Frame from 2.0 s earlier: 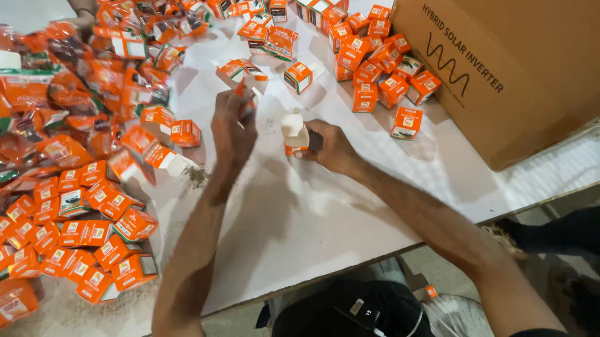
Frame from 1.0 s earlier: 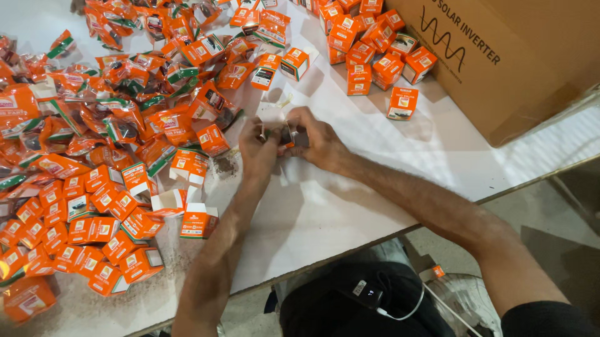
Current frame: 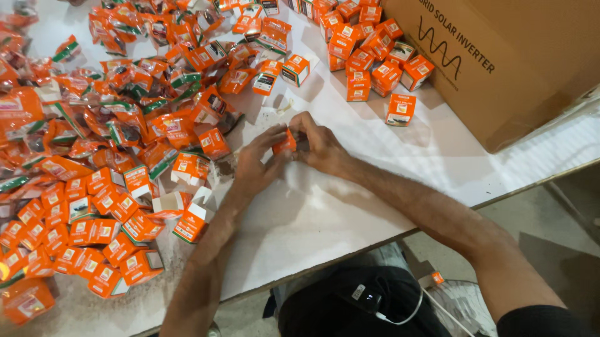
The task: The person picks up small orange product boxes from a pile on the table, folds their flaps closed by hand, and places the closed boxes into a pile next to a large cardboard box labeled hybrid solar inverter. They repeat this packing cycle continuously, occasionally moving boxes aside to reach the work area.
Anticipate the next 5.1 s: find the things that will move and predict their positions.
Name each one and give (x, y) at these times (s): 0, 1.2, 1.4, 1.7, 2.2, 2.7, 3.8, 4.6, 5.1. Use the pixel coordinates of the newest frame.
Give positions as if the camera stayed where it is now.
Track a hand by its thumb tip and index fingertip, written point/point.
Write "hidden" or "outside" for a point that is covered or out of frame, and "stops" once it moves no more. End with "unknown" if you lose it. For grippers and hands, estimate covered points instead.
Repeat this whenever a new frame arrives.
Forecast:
small orange product box: (285, 142) (285, 157) (327, 92) (342, 84) stops
small orange product box: (190, 169) (190, 169) (194, 158) (292, 149) (290, 143) (292, 149) (281, 148) (287, 148) (295, 116)
orange and clear plastic parts pouch: (217, 110) (217, 110) (217, 110) (217, 110) (237, 133) (283, 144) hidden hidden hidden
left hand: (285, 154)/(284, 136) (251, 162)/(243, 132) (217, 161)/(192, 143) (277, 154)/(284, 135) (239, 138)/(241, 117) (278, 156)/(277, 134) (273, 144)/(275, 136) (280, 162)/(280, 154) (248, 195)/(229, 178)
right hand: (286, 157)/(295, 128) (283, 164)/(270, 135) (311, 122)/(306, 93) (283, 157)/(280, 117) (288, 153)/(286, 127) (288, 165)/(283, 136) (291, 161)/(282, 143) (285, 163)/(286, 139) (304, 131)/(297, 122)

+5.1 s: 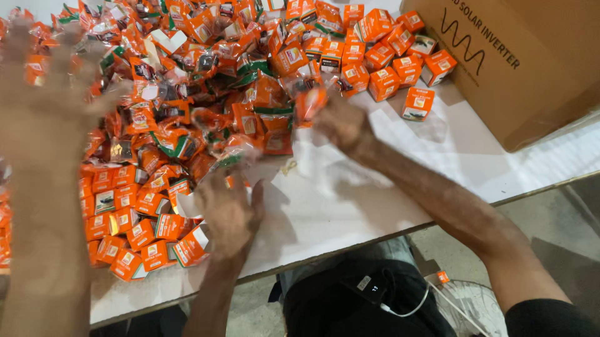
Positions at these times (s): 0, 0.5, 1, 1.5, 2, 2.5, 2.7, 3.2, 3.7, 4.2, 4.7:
small orange product box: hidden hidden hidden (299, 183) (255, 179) (291, 54) (314, 106) (314, 130) (316, 142) (306, 138) (309, 143)
small orange product box: hidden hidden hidden (198, 226) (260, 216) (275, 211) (279, 217) (262, 149) (233, 76) (253, 93) (253, 93)
small orange product box: hidden hidden hidden (230, 183) (224, 161) (213, 33) (202, 47) stops
orange and clear plastic parts pouch: hidden hidden hidden hidden hidden hidden hidden hidden hidden (264, 107) (299, 136)
left hand: (260, 181)/(242, 164) (259, 175)/(252, 153) (279, 93)/(277, 74) (293, 222)/(270, 201) (246, 198)/(205, 171) (220, 106)/(170, 80) (296, 225)/(269, 185) (274, 167)/(257, 134) (259, 90)/(245, 69) (275, 116)/(268, 99) (302, 146)/(302, 131)
right hand: (317, 121)/(311, 111) (282, 180)/(260, 152) (288, 86)/(282, 57) (313, 179)/(293, 164) (269, 196)/(243, 148) (281, 72)/(289, 44) (304, 121)/(311, 90) (304, 152)/(313, 118) (316, 157)/(312, 121) (310, 157)/(309, 127) (306, 161)/(306, 136)

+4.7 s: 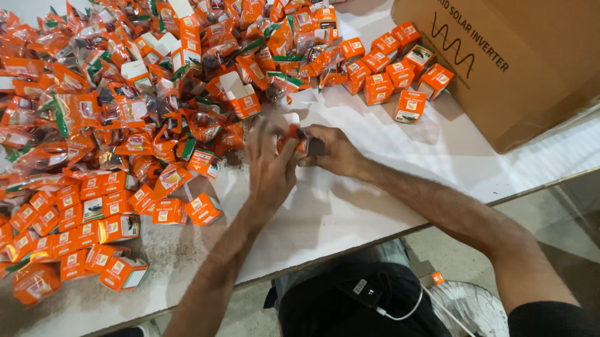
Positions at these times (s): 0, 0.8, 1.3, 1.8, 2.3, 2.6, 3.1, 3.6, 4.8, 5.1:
small orange product box: (302, 147) (301, 146) (293, 149) (293, 151) (299, 149) (301, 148) (354, 40) (341, 9) hidden hidden
small orange product box: (242, 98) (242, 98) (242, 98) (242, 98) (242, 98) (242, 98) (310, 121) (298, 147) (289, 152) (291, 153)
orange and clear plastic parts pouch: hidden (234, 136) (234, 136) (234, 136) (234, 136) (234, 136) (234, 136) (257, 133) (286, 152) hidden
left hand: (295, 151)/(295, 135) (295, 150)/(295, 132) (292, 140)/(288, 128) (286, 144)/(292, 136) (297, 155)/(294, 146) (294, 163)/(295, 150) (286, 147)/(297, 128) (258, 146)/(256, 128) (274, 151)/(281, 144) (285, 149)/(287, 136)
right hand: (300, 165)/(299, 140) (304, 166)/(295, 128) (309, 162)/(296, 138) (305, 165)/(296, 143) (306, 163)/(306, 139) (313, 158)/(298, 145) (304, 146)/(305, 110) (304, 164)/(299, 134) (301, 168)/(292, 146) (300, 168)/(301, 147)

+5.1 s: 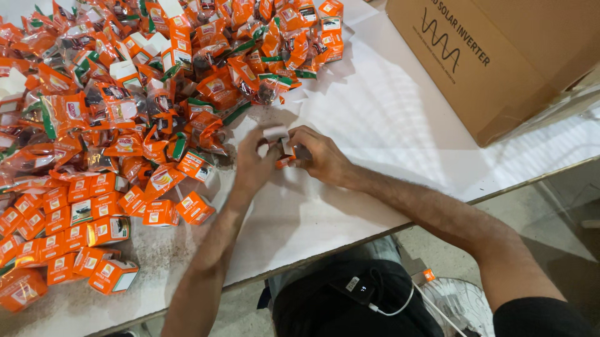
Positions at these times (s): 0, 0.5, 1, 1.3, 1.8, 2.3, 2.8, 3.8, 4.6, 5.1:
small orange product box: (282, 151) (289, 150) (364, 41) (374, 15) (374, 15) (374, 15) (374, 15) hidden hidden hidden
small orange product box: (178, 54) (178, 54) (180, 56) (181, 58) (182, 60) (293, 143) (290, 147) (289, 151) (286, 156) (291, 153)
small orange product box: (196, 166) (196, 166) (196, 166) (196, 166) (196, 166) (196, 166) (211, 157) (215, 161) stops
orange and clear plastic parts pouch: hidden hidden hidden hidden hidden (269, 149) (257, 148) (278, 146) hidden hidden
left hand: (277, 148)/(279, 135) (286, 161)/(287, 150) (203, 53)/(166, 28) (201, 64)/(192, 45) (206, 53)/(172, 32) (273, 139)/(267, 127) (255, 152)/(252, 139) (277, 142)/(274, 135) (277, 148)/(277, 139) (285, 162)/(284, 152)
right hand: (292, 166)/(292, 145) (294, 165)/(288, 148) (311, 121)/(324, 83) (305, 128)/(312, 101) (298, 135)/(294, 113) (289, 160)/(283, 128) (296, 167)/(290, 135) (288, 171)/(288, 131) (291, 168)/(291, 151) (292, 169)/(296, 140)

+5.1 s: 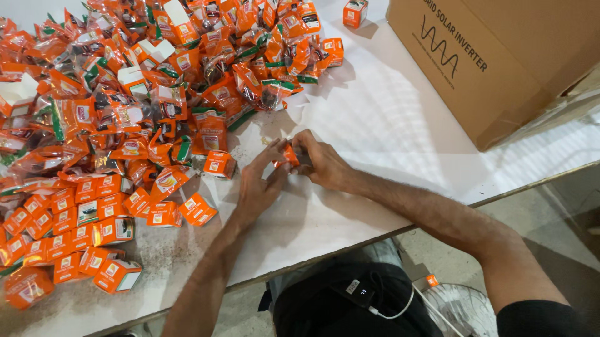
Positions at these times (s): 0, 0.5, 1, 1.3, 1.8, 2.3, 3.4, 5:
small orange product box: (288, 156) (294, 155) (369, 51) (378, 26) (378, 26) hidden hidden hidden
small orange product box: (134, 82) (134, 82) (134, 82) (134, 82) (134, 82) (134, 82) (134, 82) (155, 49)
left hand: (286, 165)/(285, 156) (285, 174)/(287, 163) (264, 172)/(264, 160) (260, 207)/(259, 198) (264, 239)/(259, 234) (328, 220)/(332, 206) (311, 221)/(314, 205) (143, 51)/(144, 33)
right hand: (293, 173)/(297, 144) (293, 173)/(289, 141) (310, 144)/(320, 97) (310, 141)/(320, 96) (308, 150)/(310, 105) (308, 151)/(305, 111) (306, 148)/(304, 107) (302, 149)/(293, 135)

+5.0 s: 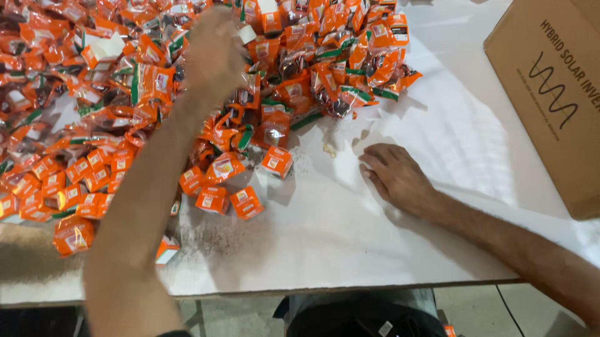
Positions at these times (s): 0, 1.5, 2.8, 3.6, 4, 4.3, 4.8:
small orange product box: (239, 39) (354, 166) (347, 173) (342, 173) (345, 172) stops
small orange product box: (247, 203) (242, 218) (193, 212) stops
small orange product box: (213, 199) (195, 209) (174, 233) stops
small orange product box: (277, 161) (220, 215) hidden hidden hidden hidden hidden
orange and clear plastic parts pouch: (275, 124) (275, 124) (343, 170) (339, 170) hidden hidden hidden
left hand: (236, 43)/(241, 26) (256, 227)/(244, 205) (347, 186)/(348, 165) (333, 174)/(343, 163) (338, 166)/(343, 155) (345, 184)/(348, 171) (333, 195)/(337, 179)
right hand: (368, 175)/(363, 158) (357, 188)/(365, 153) (352, 195)/(353, 162) (358, 192)/(349, 165) (351, 193)/(355, 167) (351, 193)/(364, 167) (359, 186)/(352, 171)

